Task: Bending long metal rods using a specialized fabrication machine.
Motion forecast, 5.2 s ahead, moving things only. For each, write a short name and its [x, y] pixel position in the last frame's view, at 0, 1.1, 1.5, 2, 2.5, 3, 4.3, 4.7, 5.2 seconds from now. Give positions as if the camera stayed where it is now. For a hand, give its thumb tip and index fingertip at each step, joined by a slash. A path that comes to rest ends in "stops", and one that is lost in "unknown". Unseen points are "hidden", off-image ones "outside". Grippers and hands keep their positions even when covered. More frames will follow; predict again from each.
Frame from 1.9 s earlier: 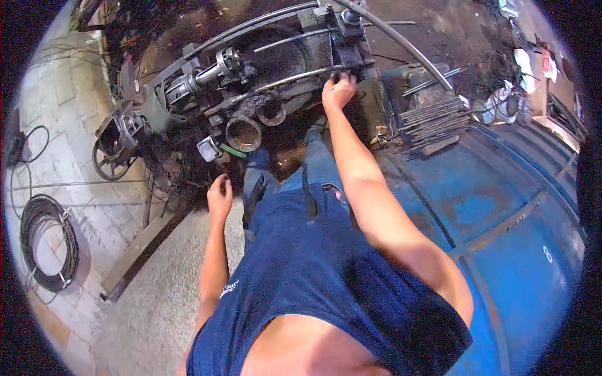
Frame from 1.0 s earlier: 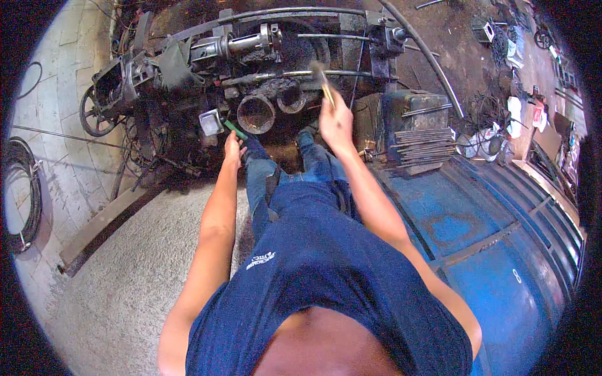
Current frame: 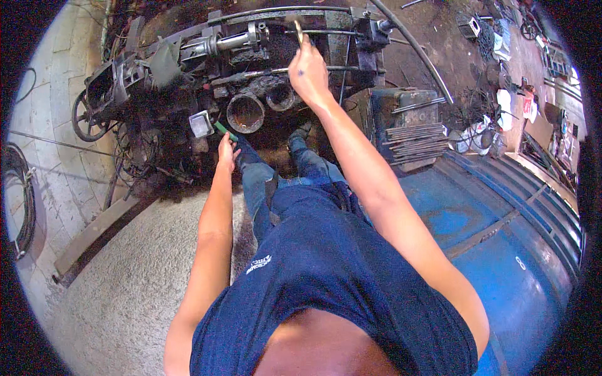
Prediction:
small brush with wooden handle: [299, 32] [365, 83] [357, 81] stops
sliding vise carriage: [372, 39] [372, 39] [372, 39] [368, 34] [361, 32] [357, 34] [347, 31] stops
left hand: [228, 132]/[231, 134] [203, 89]/[206, 82] [208, 19]/[209, 23] [214, 22]/[218, 20] [213, 22]/[217, 18] [213, 22]/[219, 18] [212, 20]/[214, 14] stops
right hand: [299, 58]/[309, 42] [359, 86]/[364, 87] [407, 58]/[408, 56] [399, 19]/[385, 18] [380, 21]/[369, 18] [373, 20]/[365, 18] [369, 17]/[354, 12] [363, 16]/[356, 13] [364, 16]/[355, 14]

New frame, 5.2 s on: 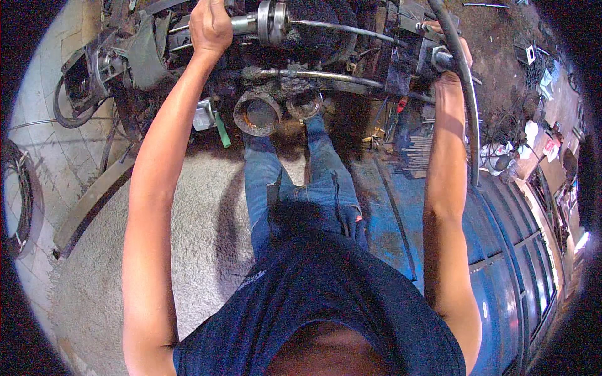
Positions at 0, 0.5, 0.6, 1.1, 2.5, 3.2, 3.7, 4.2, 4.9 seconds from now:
small brush with wooden handle: [402, 103] [402, 103] [402, 103] [402, 103] [313, 38] [309, 81] [314, 83] [305, 60] [325, 89]
green switch lever: [222, 131] [222, 131] [222, 131] hidden [221, 114] stops
left hand: outside outside outside [218, 111]/[204, 100] [233, 118]/[232, 108] [236, 118]/[236, 110] [230, 118]/[227, 110] [230, 117]/[225, 110] [236, 117]/[232, 111]
right hand: [451, 39]/[439, 27] [456, 30]/[437, 21] [460, 31]/[442, 23] [392, 112]/[390, 112] [311, 73]/[322, 50] [316, 100]/[321, 84] [319, 99]/[324, 86] [305, 82]/[311, 68] [330, 108]/[336, 88]

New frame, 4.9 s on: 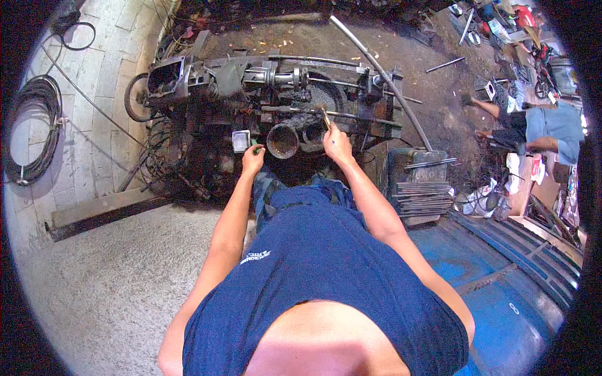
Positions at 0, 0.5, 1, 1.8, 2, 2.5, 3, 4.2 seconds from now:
small brush with wooden handle: [325, 118] [321, 91] [312, 82] [311, 92] [317, 94] [371, 147] [382, 124] [384, 129]
right hand: [329, 132]/[332, 124] [321, 110]/[328, 99] [312, 99]/[317, 86] [313, 114]/[320, 99] [316, 114]/[323, 100] [371, 163]/[369, 161] [379, 131]/[374, 134] [364, 66]/[374, 67]

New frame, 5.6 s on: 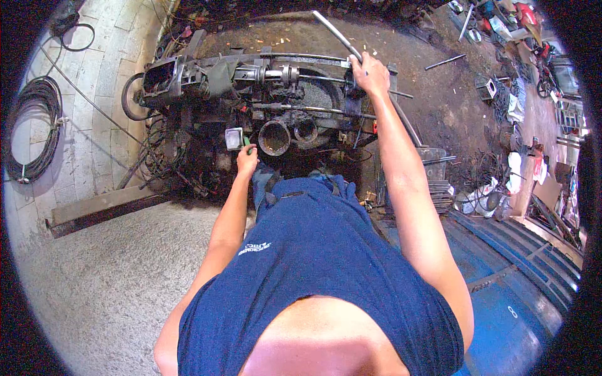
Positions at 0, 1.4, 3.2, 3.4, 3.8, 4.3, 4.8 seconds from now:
green switch lever: [246, 142] [247, 143] [249, 148] [253, 154] stops
dark green cloth cover: [221, 77] [221, 77] [221, 77] [221, 77] [221, 77] [224, 80] [284, 73]
left hand: [255, 148]/[255, 146] [255, 149]/[255, 147] [256, 159]/[253, 154] [260, 162]/[256, 162] [250, 126]/[241, 117] [222, 86]/[225, 71] [283, 95]/[284, 68]
right hand: [353, 58]/[363, 62] [351, 57]/[361, 61] [351, 59]/[362, 61] [350, 59]/[366, 55] [351, 94]/[356, 86] [360, 128]/[360, 125] [358, 138]/[356, 135]

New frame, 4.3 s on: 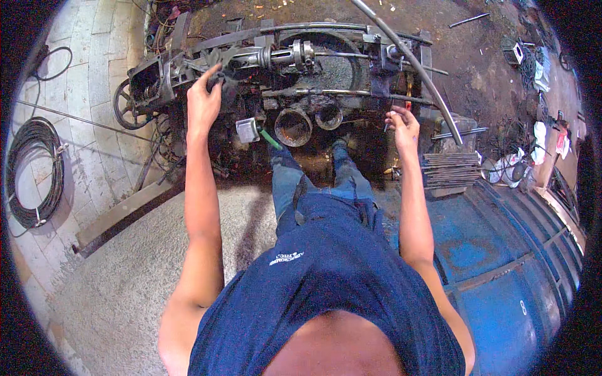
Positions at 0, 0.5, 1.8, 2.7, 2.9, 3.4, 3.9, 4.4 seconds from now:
dark green cloth cover: [219, 75] [295, 54] [309, 49] [329, 51] [331, 51] [230, 53] [201, 69] [204, 70]
sliding vise carriage: [385, 62] [385, 62] [398, 63] [412, 65] stops
left hand: [218, 83]/[218, 65] [296, 81]/[292, 48] [300, 69]/[299, 49] [316, 65]/[315, 49] [316, 65]/[315, 49] [233, 65]/[224, 39] [210, 90]/[205, 64] [222, 86]/[205, 63]
right hand: [392, 112]/[392, 107] [390, 124]/[387, 120] [389, 66]/[403, 72] [403, 69]/[419, 74] [404, 69]/[421, 74] [410, 98]/[422, 93] [367, 117]/[373, 110] [400, 88]/[405, 78]

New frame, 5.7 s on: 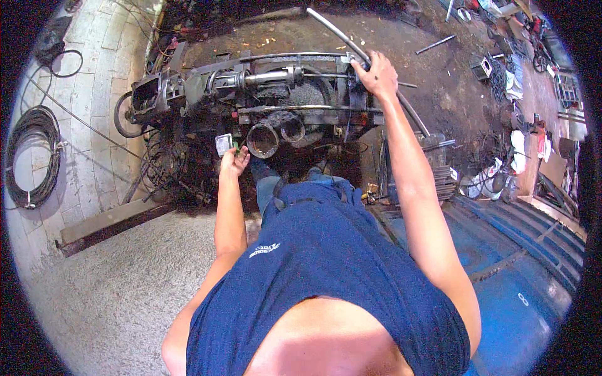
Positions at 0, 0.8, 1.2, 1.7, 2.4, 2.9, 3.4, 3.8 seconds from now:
small brush with wooden handle: hidden [363, 113] [360, 117] [346, 130] [321, 112] [317, 80] [326, 118] [328, 116]
right hand: [358, 62]/[372, 53] [352, 123]/[357, 118] [353, 124]/[361, 122] [350, 144]/[348, 141] [331, 122]/[330, 118] [318, 94]/[320, 83] [331, 128]/[332, 121] [333, 129]/[335, 120]

